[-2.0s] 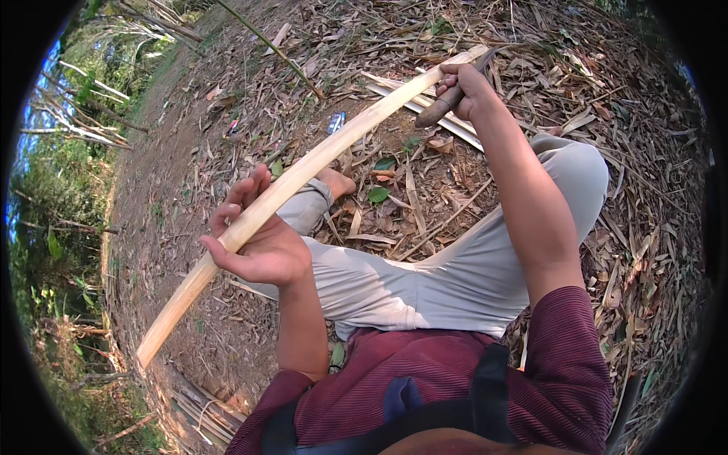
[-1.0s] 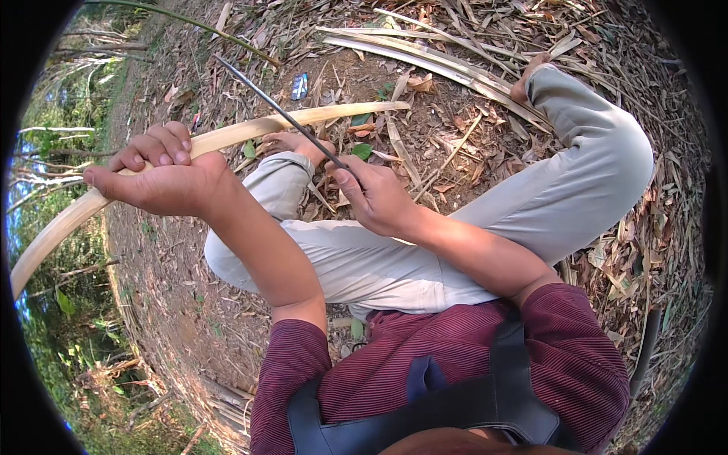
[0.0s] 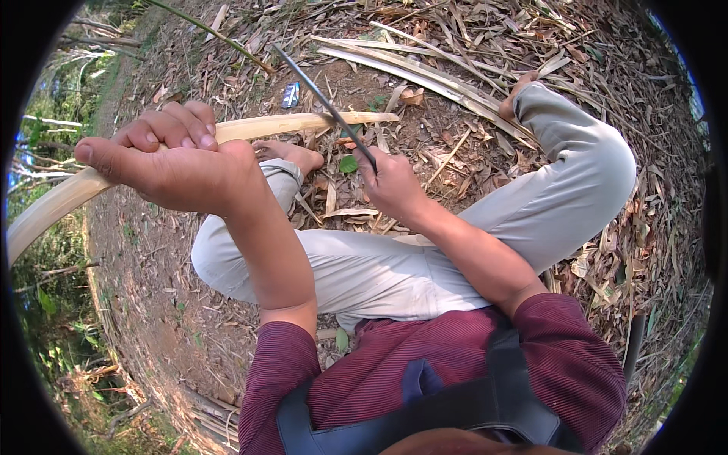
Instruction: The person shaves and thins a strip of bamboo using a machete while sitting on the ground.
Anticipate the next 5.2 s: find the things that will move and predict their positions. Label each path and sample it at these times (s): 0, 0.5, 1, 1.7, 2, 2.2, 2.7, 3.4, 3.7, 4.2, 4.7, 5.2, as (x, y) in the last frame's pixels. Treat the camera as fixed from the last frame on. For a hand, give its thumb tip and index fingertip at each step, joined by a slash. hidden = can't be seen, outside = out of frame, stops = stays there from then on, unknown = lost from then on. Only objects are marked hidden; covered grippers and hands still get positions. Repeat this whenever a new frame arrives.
long pale bamboo strip: (225, 132) (221, 133) (226, 126) (220, 125) (211, 113) (206, 120) (210, 128) (217, 134) (222, 127) stops
machete with wooden handle: (340, 119) (368, 122) (345, 126) (393, 135) (356, 124) (352, 125) (364, 125) (367, 127) (365, 124) (364, 127) (398, 129) (371, 125)
left hand: (76, 158)/(148, 152) (74, 159)/(141, 154) (75, 154)/(143, 151) (82, 208)/(131, 138) (81, 190)/(132, 125) (84, 185)/(130, 131) (86, 202)/(137, 142) (86, 214)/(143, 145) (87, 213)/(145, 137) (81, 217)/(142, 141) (82, 202)/(140, 136) (82, 210)/(142, 137)
right hand: (360, 154)/(365, 159) (366, 150)/(373, 161) (374, 166)/(378, 167) (378, 165)/(389, 160) (367, 159)/(368, 150) (367, 158)/(373, 166) (375, 166)/(381, 169) (373, 167)/(380, 170) (371, 162)/(378, 167) (379, 163)/(391, 167) (396, 160)/(405, 163) (388, 161)/(398, 163)

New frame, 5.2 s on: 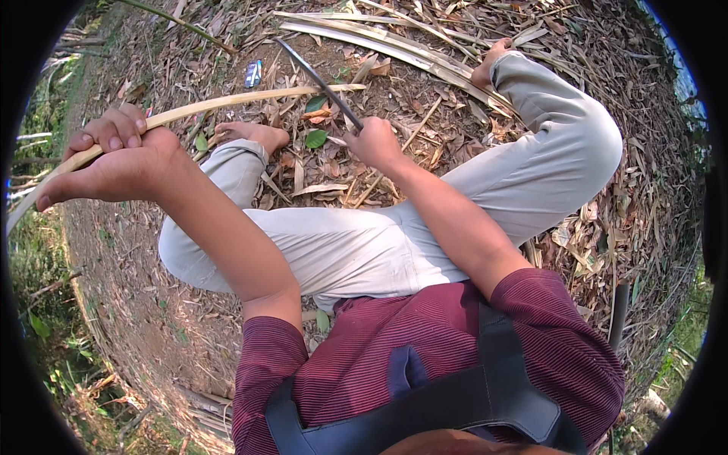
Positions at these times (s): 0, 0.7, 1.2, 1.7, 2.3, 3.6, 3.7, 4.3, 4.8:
long pale bamboo strip: (176, 114) (174, 127) (166, 141) (198, 204) (301, 182) (340, 66) (336, 54) outside (329, 5)
machete with wooden handle: (336, 99) (344, 101) (334, 103) (361, 95) (389, 40) outside hidden outside (304, 65)
left hand: (45, 230)/(94, 142) (47, 206)/(94, 154) (57, 205)/(96, 166) (112, 316)/(130, 278) (277, 326)/(324, 283) (311, 72)/(343, 118) (309, 61)/(342, 106) (339, 53)/(339, 52) (327, 42)/(348, 96)
right hand: (356, 135)/(366, 136) (364, 136)/(373, 136) (347, 136)/(358, 140) (342, 100)/(348, 120) (355, 50)/(361, 66) outside outside outside (381, 48)/(374, 20)

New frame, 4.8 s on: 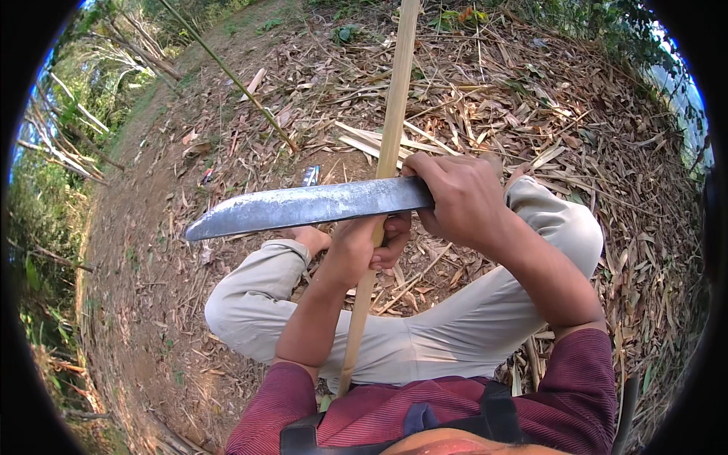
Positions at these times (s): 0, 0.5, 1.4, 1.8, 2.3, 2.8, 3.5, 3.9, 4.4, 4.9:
long pale bamboo strip: (388, 162) (397, 166) (391, 182) (401, 164) (410, 187) (414, 205) (389, 244) (356, 229) (358, 219) (358, 201)
machete with wooden handle: (364, 199) (379, 198) (385, 153) (384, 187) (402, 161) (444, 98) (459, 88) (457, 88) (421, 86) (342, 227)
left hand: (383, 190)/(391, 229) (405, 196)/(408, 223) (398, 198)/(400, 222) (407, 199)/(404, 216) (417, 202)/(416, 214) (418, 235)/(417, 253) (387, 293)/(378, 326) (349, 280)/(358, 307) (348, 272)/(373, 296) (359, 224)/(379, 227)
right hand: (417, 195)/(415, 174) (418, 180)/(423, 171) (426, 156)/(440, 158) (428, 169)/(435, 165) (448, 155)/(454, 152) (472, 118)/(481, 120) (490, 111)/(494, 121) (466, 120)/(480, 135) (447, 118)/(457, 126) (385, 202)/(398, 203)

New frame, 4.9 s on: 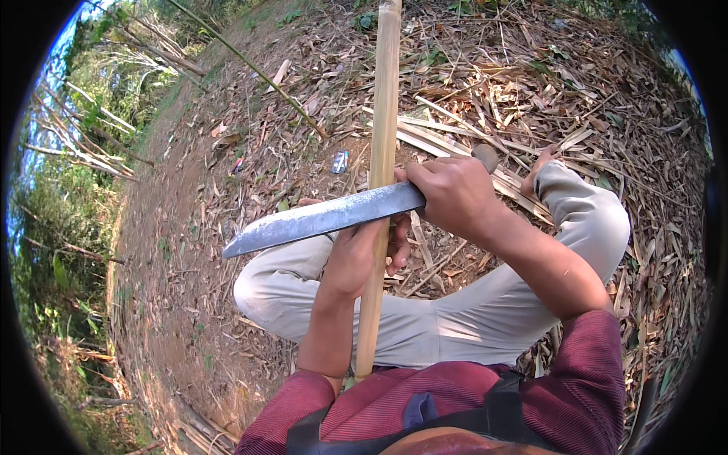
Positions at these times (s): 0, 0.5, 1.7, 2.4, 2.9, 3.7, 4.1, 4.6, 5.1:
long pale bamboo strip: (381, 180) (388, 195) (403, 221) (400, 234) (373, 224) (383, 219) (395, 211) (398, 238) (400, 232)
machete with wooden handle: (366, 206) (387, 136) (400, 140) (439, 92) (365, 249) (372, 247) (374, 240) (382, 219) (420, 122)
left hand: (382, 201)/(402, 205) (405, 226)/(415, 240) (396, 252)/(408, 273) (386, 278)/(401, 301) (369, 263)/(391, 257) (391, 252)/(393, 264) (396, 252)/(406, 268) (401, 259)/(402, 285) (405, 261)/(407, 285)
right hand: (408, 181)/(420, 182) (440, 138)/(451, 142) (449, 151)/(459, 151) (459, 122)/(469, 128) (413, 226)/(412, 218) (414, 211)/(415, 210) (425, 207)/(431, 202) (433, 206)/(438, 201) (450, 152)/(460, 154)

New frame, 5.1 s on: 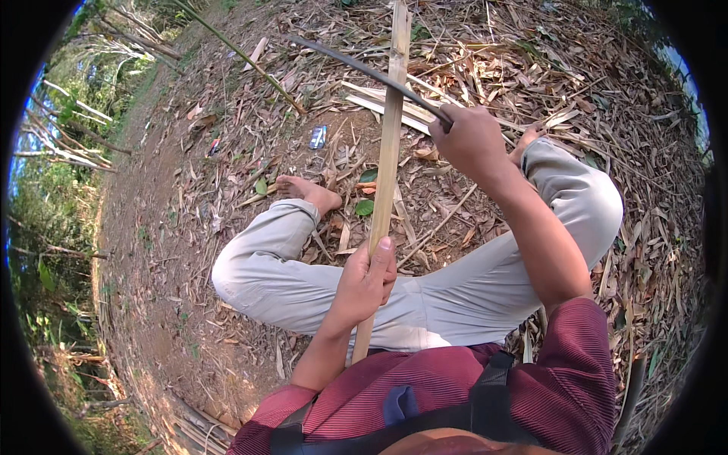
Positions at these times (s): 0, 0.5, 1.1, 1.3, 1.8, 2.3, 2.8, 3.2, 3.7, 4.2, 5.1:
long pale bamboo strip: (383, 205) (384, 204) (375, 206) (357, 198) (379, 167) (389, 184) (398, 177) (377, 176) (383, 163) (371, 184) (412, 176)
machete with wooden handle: (404, 91) (363, 182) (445, 82) (433, 98) (463, 41) (378, 156) (418, 65) (348, 215) (366, 195) (456, 64) (411, 151)
left hand: (390, 235)/(392, 261) (388, 234)/(388, 264) (373, 238)/(384, 265) (345, 223)/(379, 229) (368, 179)/(392, 190) (388, 154)/(416, 170) (403, 193)/(416, 206) (365, 188)/(388, 205) (389, 196)/(393, 195) (360, 182)/(390, 191) (403, 138)/(430, 158)
right hand: (436, 121)/(446, 124) (417, 175)/(422, 172) (462, 113)/(468, 114) (451, 131)/(461, 133) (450, 93)/(461, 116) (430, 149)/(426, 134) (445, 113)/(456, 110) (403, 190)/(406, 178) (413, 165)/(423, 162) (457, 104)/(472, 120) (462, 148)/(458, 132)

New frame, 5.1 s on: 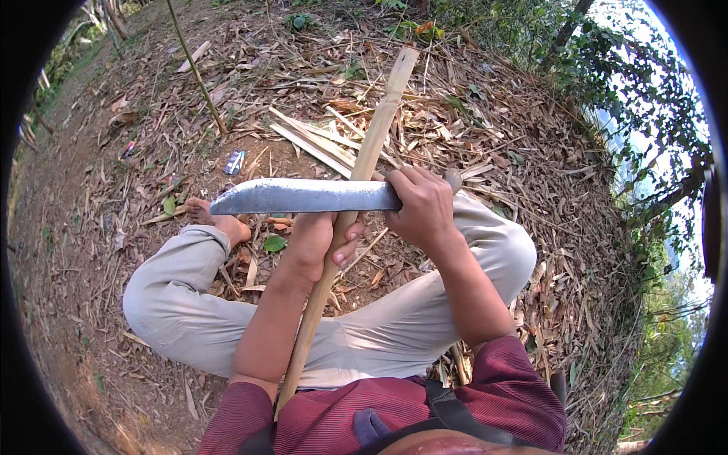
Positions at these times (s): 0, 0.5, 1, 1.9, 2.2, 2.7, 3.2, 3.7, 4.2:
long pale bamboo strip: (345, 222) (351, 215) (364, 195) (347, 236) (348, 220) (353, 228) (339, 230) (346, 234) (333, 216)
machete with wooden handle: (341, 196) (415, 113) (359, 217) (335, 219) (357, 175) (395, 113) (358, 165) (341, 213) (385, 162)
left hand: (341, 183)/(364, 206) (340, 189)/(354, 232) (351, 206)/(368, 230) (360, 223)/(366, 231) (357, 220)/(361, 230) (360, 230)/(367, 242) (348, 239)/(346, 235) (354, 241)/(353, 242) (330, 235)/(345, 237)
right hand: (391, 198)/(391, 182) (427, 143)/(430, 150) (400, 189)/(400, 189) (380, 216)/(380, 210) (398, 184)/(403, 184) (415, 148)/(420, 154) (398, 181)/(404, 181) (387, 194)/(399, 190) (408, 186)/(410, 185)

